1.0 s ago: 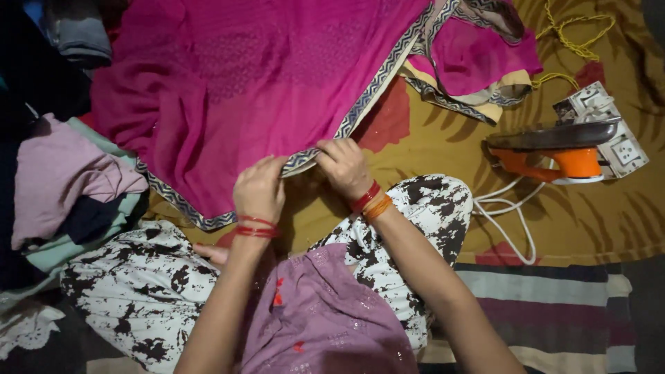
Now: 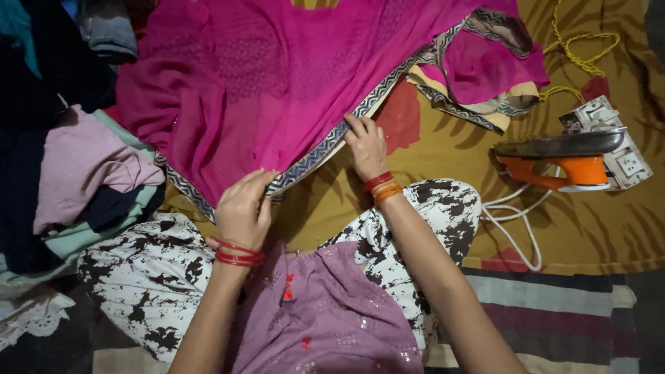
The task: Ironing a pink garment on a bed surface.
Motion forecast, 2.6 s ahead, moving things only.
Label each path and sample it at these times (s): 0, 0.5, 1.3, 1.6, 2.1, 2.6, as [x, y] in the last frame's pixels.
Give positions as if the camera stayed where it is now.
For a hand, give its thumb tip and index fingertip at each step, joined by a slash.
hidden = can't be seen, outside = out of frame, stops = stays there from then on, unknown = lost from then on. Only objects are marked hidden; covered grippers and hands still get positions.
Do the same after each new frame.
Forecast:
pink garment with zigzag border: [286, 88] [288, 88] [301, 79] [308, 82] [292, 40] outside
left hand: [264, 195]/[271, 172] [259, 200]/[267, 176] [211, 190]/[212, 167] [200, 177]/[196, 152] [121, 18]/[113, 13] outside
right hand: [352, 143]/[348, 135] [356, 136]/[353, 127] [413, 121]/[413, 107] [490, 115]/[496, 105] outside unknown

